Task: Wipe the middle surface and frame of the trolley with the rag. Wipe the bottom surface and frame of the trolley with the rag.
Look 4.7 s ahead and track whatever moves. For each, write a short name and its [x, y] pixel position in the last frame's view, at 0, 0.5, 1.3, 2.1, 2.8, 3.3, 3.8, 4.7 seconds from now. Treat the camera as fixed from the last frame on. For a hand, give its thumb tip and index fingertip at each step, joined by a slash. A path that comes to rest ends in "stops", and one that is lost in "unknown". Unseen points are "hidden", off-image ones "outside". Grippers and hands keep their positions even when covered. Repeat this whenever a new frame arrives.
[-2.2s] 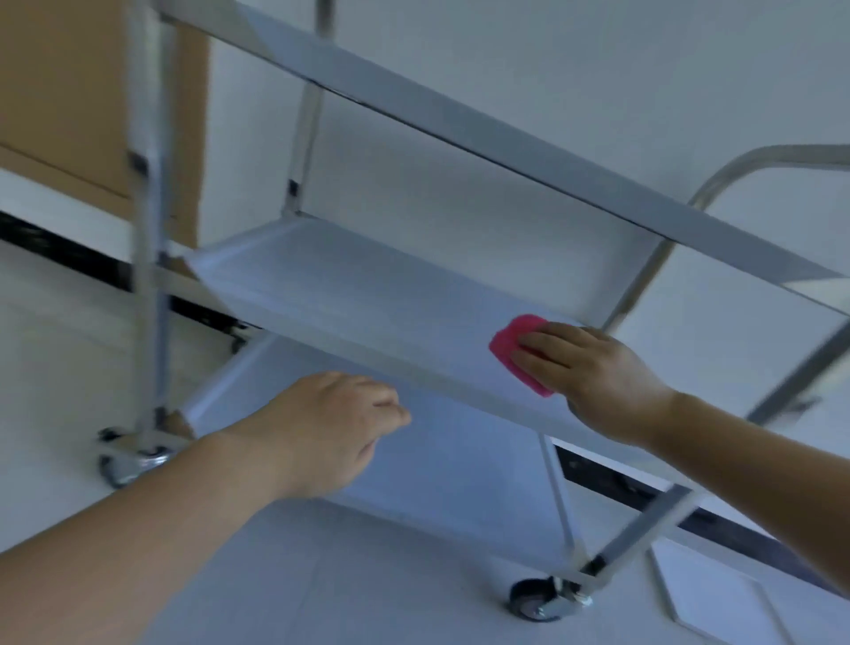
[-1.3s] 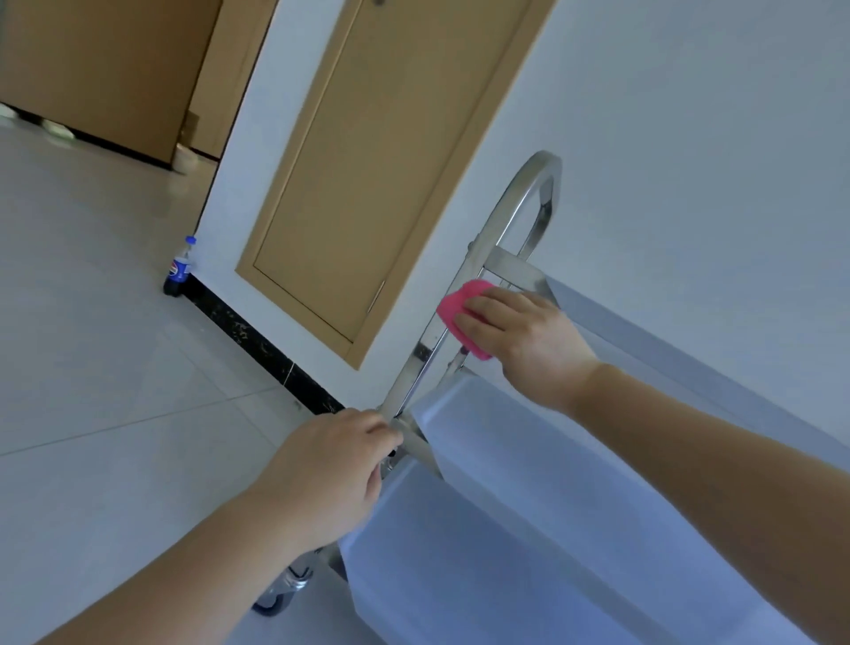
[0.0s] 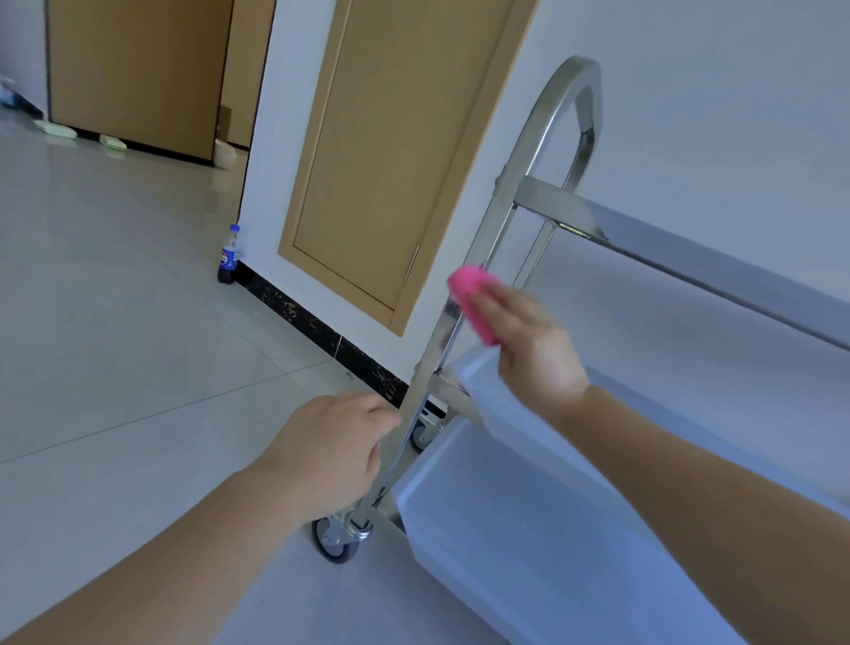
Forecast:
pink rag: [474, 301] [491, 248] [428, 454] outside outside outside outside outside
left hand: [376, 431]/[405, 411] [370, 443]/[397, 419] [450, 513]/[426, 451] [574, 633]/[576, 632] outside outside outside outside
right hand: [519, 335]/[476, 287] [486, 295]/[499, 229] [434, 488]/[407, 443] outside/[612, 637] outside outside outside outside

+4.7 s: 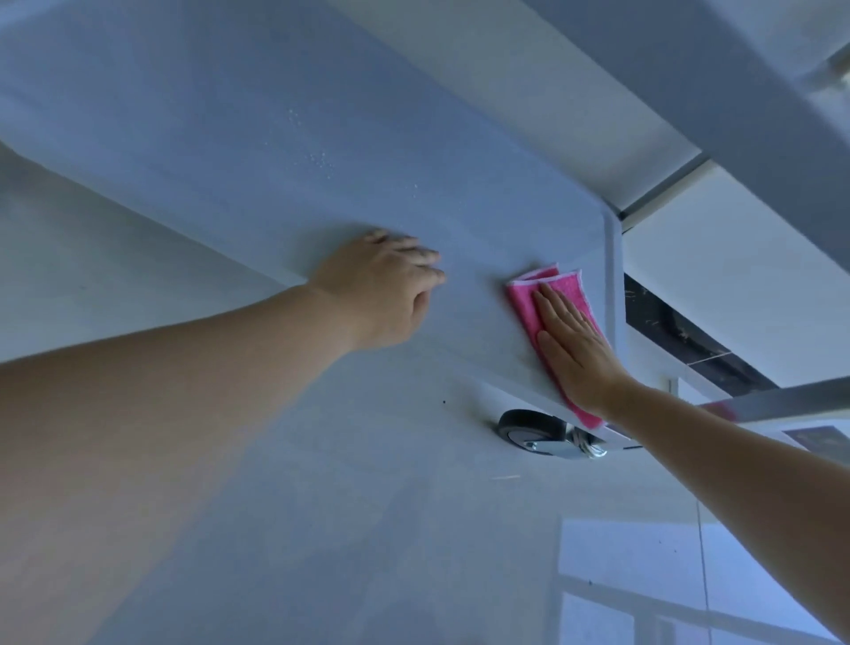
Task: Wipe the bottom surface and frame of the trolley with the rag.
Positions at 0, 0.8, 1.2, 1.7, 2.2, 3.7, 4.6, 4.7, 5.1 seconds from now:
pink rag: [563, 340] [592, 254] [530, 306] [509, 333] [582, 254] [455, 305] [503, 176] [500, 162] [453, 164]
left hand: [426, 283]/[446, 265] [428, 278]/[453, 265] [420, 274]/[439, 246] [366, 236]/[377, 216] [372, 239]/[389, 212] [369, 217]/[379, 195] [263, 179]/[278, 168] [267, 179]/[284, 164] [266, 178]/[281, 172]
right hand: [538, 329]/[540, 287] [571, 237]/[578, 216] [511, 289]/[513, 253] [493, 322]/[484, 279] [564, 229]/[564, 208] [436, 306]/[416, 259] [482, 158]/[484, 137] [479, 151]/[480, 134] [433, 147]/[431, 119]

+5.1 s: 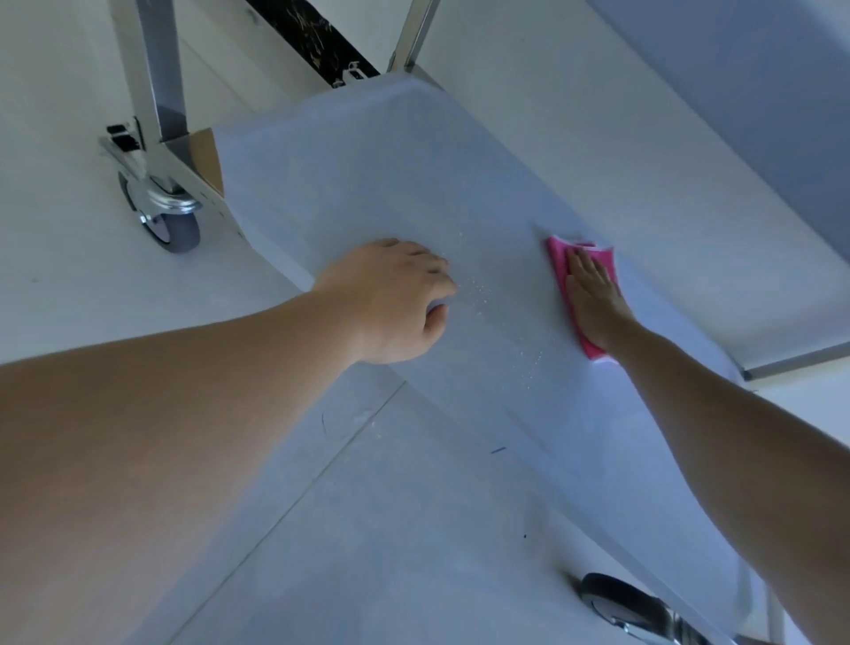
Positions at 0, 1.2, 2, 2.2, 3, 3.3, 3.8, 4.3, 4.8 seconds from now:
pink rag: [586, 295] [512, 389] [534, 262] [548, 247] [455, 258] [416, 311] [406, 287] [467, 198] [471, 166]
left hand: [442, 300]/[446, 288] [362, 219]/[377, 203] [369, 212]/[393, 202] [367, 210]/[390, 205] [359, 202]/[365, 213] [359, 200]/[361, 206] [277, 189]/[304, 180] [279, 182]/[321, 171] [286, 189]/[321, 171]
right hand: [570, 277]/[571, 250] [483, 378]/[484, 325] [517, 242]/[521, 217] [529, 222]/[537, 204] [432, 240]/[434, 202] [377, 297]/[384, 247] [379, 272]/[376, 223] [449, 173]/[452, 150] [450, 150]/[456, 125]

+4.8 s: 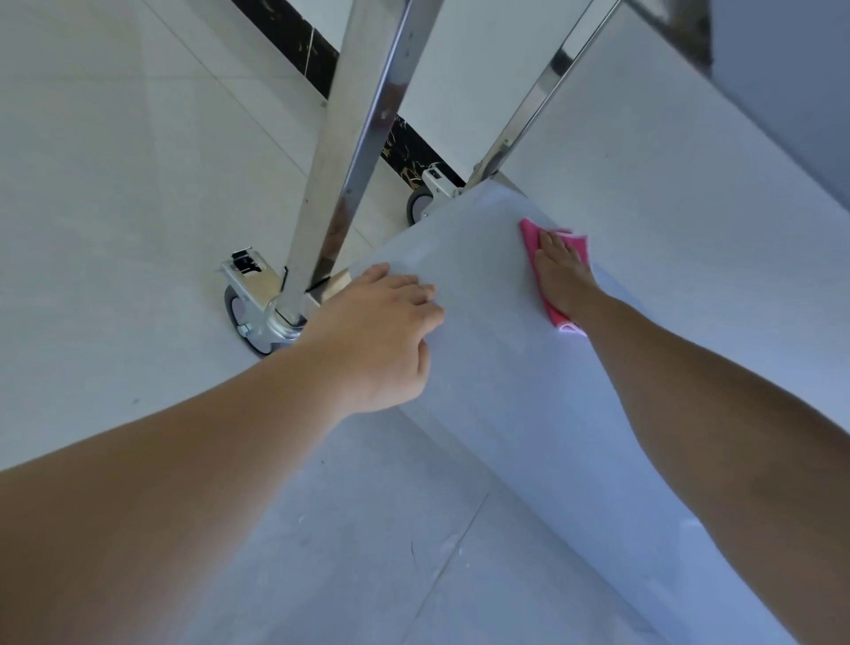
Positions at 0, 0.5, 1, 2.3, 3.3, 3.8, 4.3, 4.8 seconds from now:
pink rag: [558, 274] [506, 393] [520, 330] [477, 234] [405, 341] [357, 332] [384, 339] [484, 428]
left hand: [419, 332]/[442, 303] [420, 330]/[438, 307] [420, 324]/[448, 292] [422, 323]/[441, 307] [143, 498]/[223, 455] [160, 522]/[236, 480] [257, 528]/[304, 504] [316, 623]/[360, 589]
right hand: [539, 260]/[542, 233] [477, 369]/[477, 317] [498, 305]/[496, 269] [456, 211]/[447, 186] [357, 330]/[343, 265] [339, 375]/[267, 326] [344, 395]/[308, 330] [458, 489]/[415, 424]

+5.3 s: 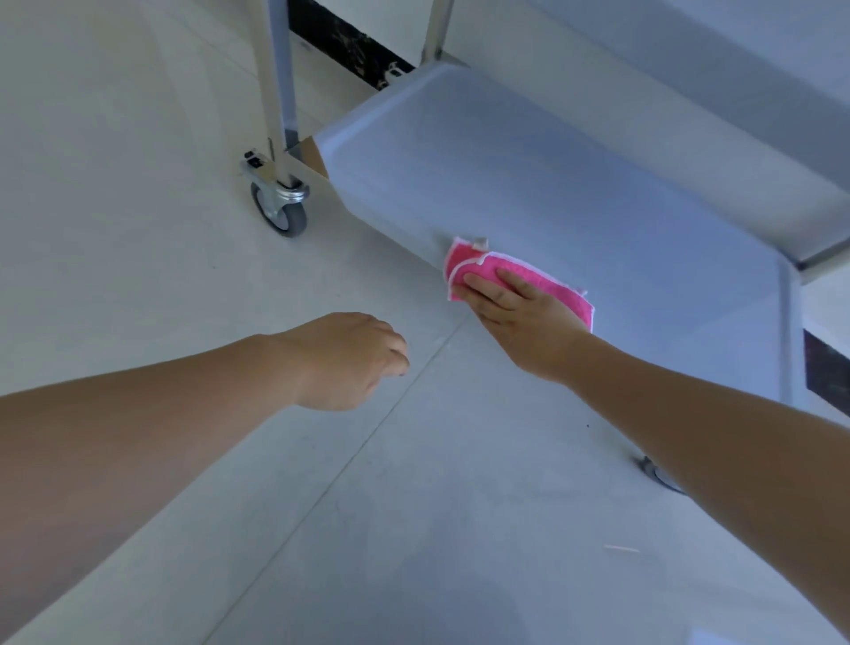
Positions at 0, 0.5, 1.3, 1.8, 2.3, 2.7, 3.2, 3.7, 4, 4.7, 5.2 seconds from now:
pink rag: [518, 286] [612, 351] [760, 452] [805, 480] [827, 485] outside outside outside outside outside [844, 482]
left hand: [382, 368]/[409, 366] [469, 385]/[499, 385] [590, 424]/[612, 432] [647, 443]/[667, 458] [767, 483]/[814, 463] [838, 538]/[827, 518] outside [843, 462]/outside [815, 445]/outside [736, 423]/[768, 439] [656, 394]/[682, 404]
right hand: [504, 326]/[470, 290] [597, 388]/[561, 346] [746, 497]/[710, 458] [814, 548]/[788, 517] [843, 552]/[812, 538] outside outside outside outside outside [828, 474]/outside

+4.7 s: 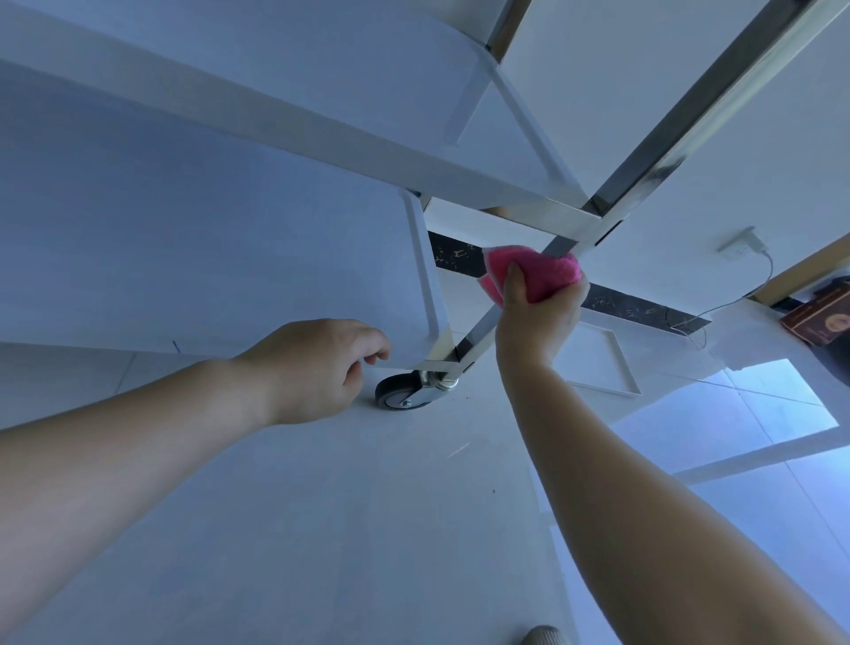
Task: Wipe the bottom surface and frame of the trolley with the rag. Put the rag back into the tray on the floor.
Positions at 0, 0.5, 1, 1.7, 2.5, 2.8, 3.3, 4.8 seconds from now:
pink rag: [530, 275] [468, 348] [210, 307] outside hidden outside outside hidden
left hand: [355, 355]/[383, 355] [290, 363]/[320, 359] [66, 346]/[96, 321] outside outside outside outside unknown
right hand: [515, 267]/[555, 260] [457, 348]/[481, 339] [210, 316]/[227, 276] unknown

